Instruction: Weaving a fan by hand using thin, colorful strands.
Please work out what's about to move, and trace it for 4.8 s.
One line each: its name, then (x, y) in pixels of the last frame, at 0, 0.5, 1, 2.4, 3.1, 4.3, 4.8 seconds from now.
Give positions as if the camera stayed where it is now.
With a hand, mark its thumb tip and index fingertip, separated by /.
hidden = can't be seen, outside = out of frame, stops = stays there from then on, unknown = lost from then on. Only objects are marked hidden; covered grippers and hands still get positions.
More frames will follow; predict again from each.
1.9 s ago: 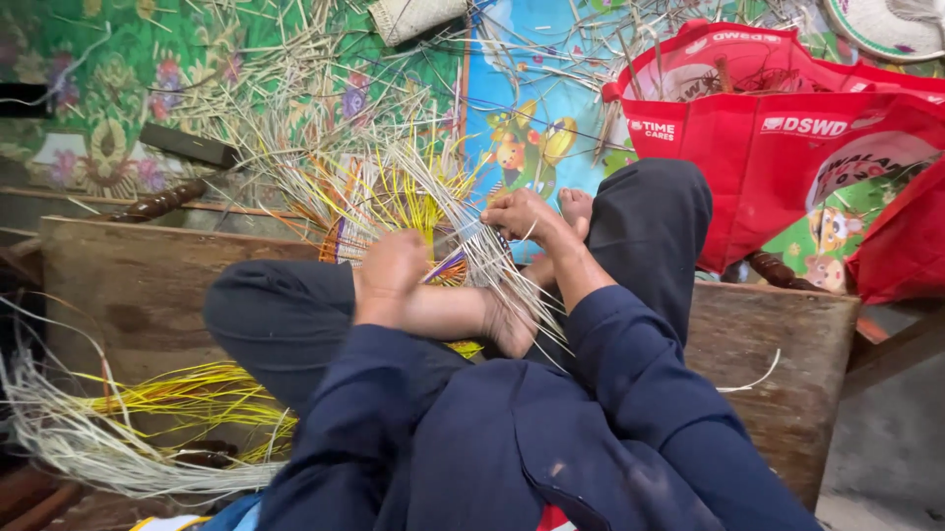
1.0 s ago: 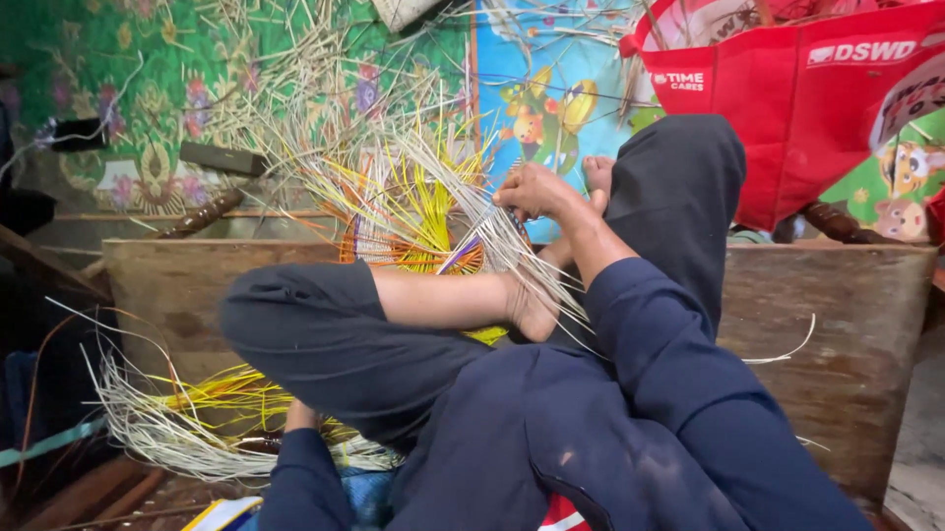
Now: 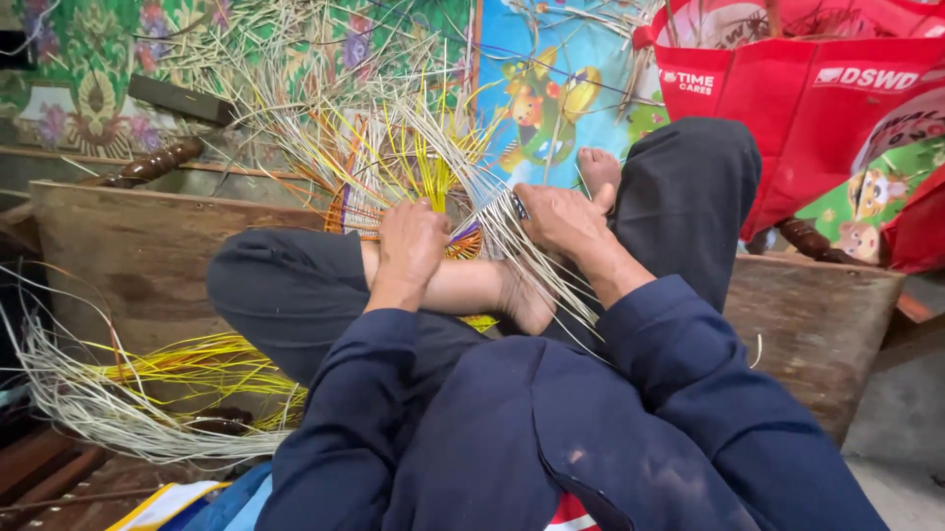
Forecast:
left hand: (452, 235)/(443, 234) (438, 216)/(433, 225) (471, 208)/(466, 205) (464, 211)/(470, 208) (469, 214)/(464, 209) (462, 217)/(462, 205) (465, 217)/(459, 213)
right hand: (526, 223)/(522, 200) (525, 227)/(511, 184) (507, 231)/(498, 241) (432, 52)/(437, 42) (476, 206)/(483, 202) (461, 196)/(470, 192) (489, 215)/(493, 216)

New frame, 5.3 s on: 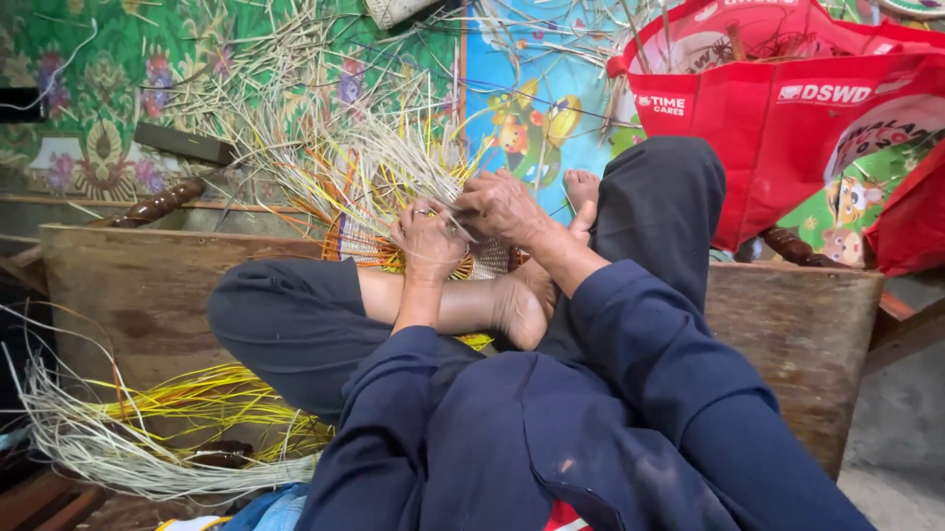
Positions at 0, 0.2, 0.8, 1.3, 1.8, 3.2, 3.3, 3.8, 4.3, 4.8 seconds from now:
right hand: (456, 217)/(471, 213) (463, 223)/(475, 218) (464, 222)/(477, 211) (464, 216)/(473, 211) (478, 221)/(486, 216) (475, 224)/(482, 217) (483, 225)/(488, 217) (482, 222)/(488, 215) (481, 221)/(485, 213) (484, 211)/(485, 209)

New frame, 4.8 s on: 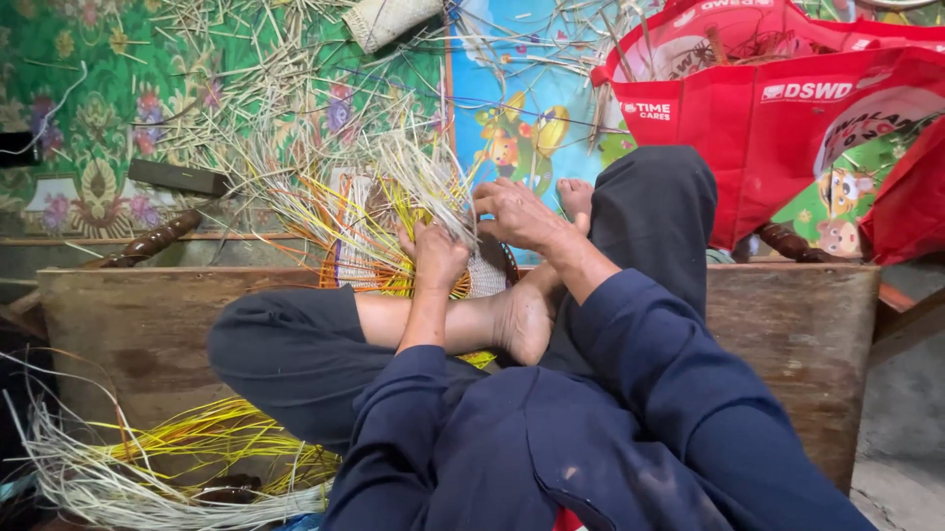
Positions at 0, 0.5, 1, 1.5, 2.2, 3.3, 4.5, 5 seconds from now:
left hand: (464, 238)/(452, 240) (466, 241)/(451, 228) (469, 237)/(450, 222) (467, 235)/(450, 222) (455, 229)/(439, 211) (406, 163)/(403, 159) (467, 217)/(467, 205) (481, 228)/(477, 224)
right hand: (477, 228)/(478, 225) (468, 219)/(475, 218) (472, 216)/(478, 214) (481, 224)/(484, 224) (439, 233)/(450, 234) (573, 263)/(580, 259) (550, 107)/(552, 102) (479, 209)/(489, 223)

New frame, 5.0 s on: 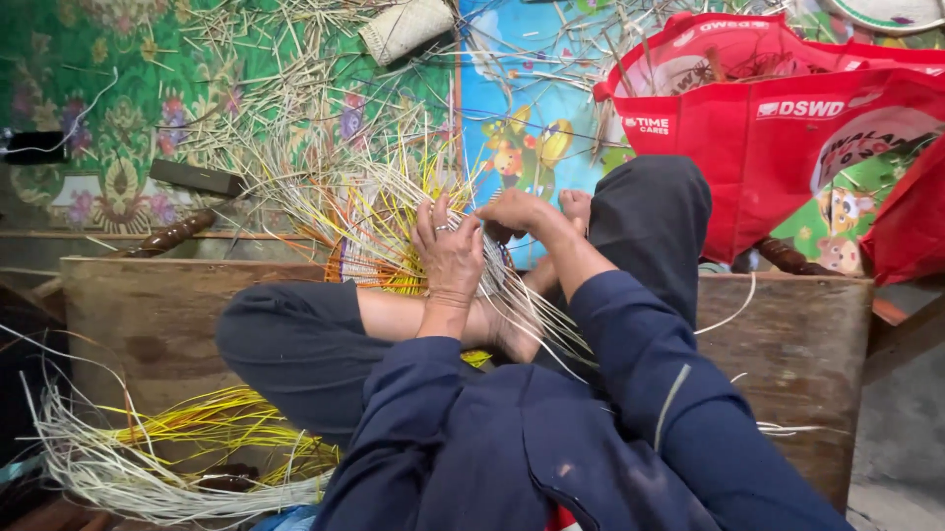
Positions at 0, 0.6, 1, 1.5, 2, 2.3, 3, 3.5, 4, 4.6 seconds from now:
left hand: (479, 232)/(475, 227) (480, 234)/(476, 230) (468, 227)/(459, 221) (466, 228)/(461, 225) (475, 222)/(460, 220) (457, 221)/(451, 225) (479, 224)/(463, 219) (459, 226)/(454, 223) (476, 227)/(461, 222) (437, 206)/(429, 197)
right hand: (479, 214)/(488, 229) (481, 213)/(485, 219) (440, 221)/(437, 221) (491, 186)/(490, 191) (406, 241)/(404, 243) (468, 213)/(487, 220) (420, 234)/(416, 236) (482, 197)/(481, 202) (431, 226)/(424, 229) (509, 157)/(503, 159)

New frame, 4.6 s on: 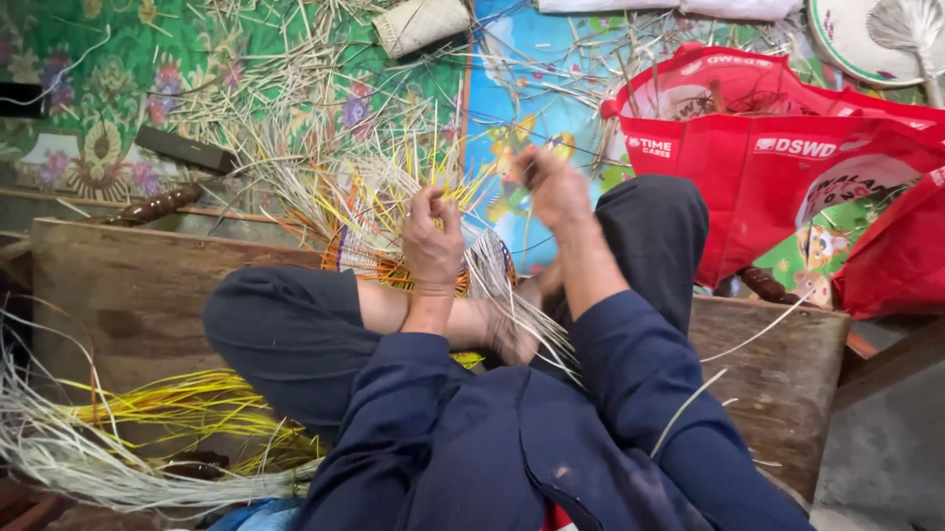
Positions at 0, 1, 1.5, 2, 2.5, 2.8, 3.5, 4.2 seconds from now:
partly woven fan with colorful strands: (413, 242) (410, 240) (410, 242) (407, 246) (418, 242) (417, 241) (428, 241) (441, 236)
single white strand: hidden hidden hidden (445, 206) (427, 232) (450, 242) (394, 270) hidden
left hand: (451, 202)/(444, 192) (446, 261)/(444, 262) (443, 263)/(441, 261) (447, 222)/(444, 223) (423, 231)/(422, 231) (450, 257)/(444, 252) (318, 305)/(313, 303) (256, 289)/(273, 278)
right hand: (524, 160)/(517, 162) (486, 221)/(486, 226) (477, 240)/(472, 223) (464, 253)/(458, 231) (471, 238)/(466, 226) (461, 245)/(456, 230) (482, 220)/(480, 219) (523, 226)/(528, 238)

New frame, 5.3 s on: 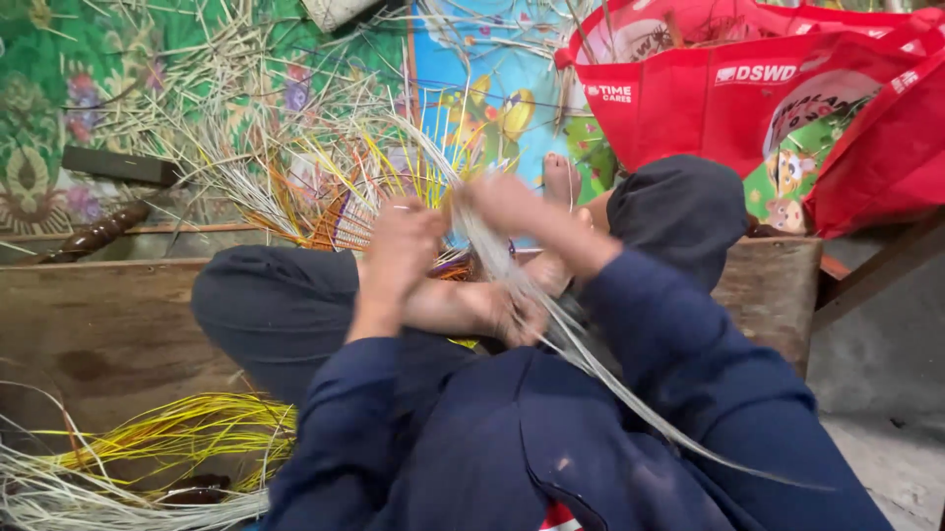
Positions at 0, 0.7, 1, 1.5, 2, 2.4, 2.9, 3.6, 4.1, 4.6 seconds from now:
left hand: (435, 222)/(437, 215) (464, 235)/(458, 231) (460, 231)/(451, 229) (451, 233)/(444, 226) (470, 241)/(463, 228) (458, 237)/(457, 230) (457, 245)/(453, 221) (464, 243)/(454, 231) (470, 240)/(459, 235) (461, 237)/(457, 228)
right hand: (467, 213)/(462, 203) (484, 227)/(487, 224) (488, 226)/(483, 227) (481, 236)/(473, 237) (441, 198)/(458, 194) (478, 237)/(474, 233) (471, 224)/(474, 223) (481, 234)/(482, 231) (483, 236)/(484, 233) (472, 224)/(482, 219)

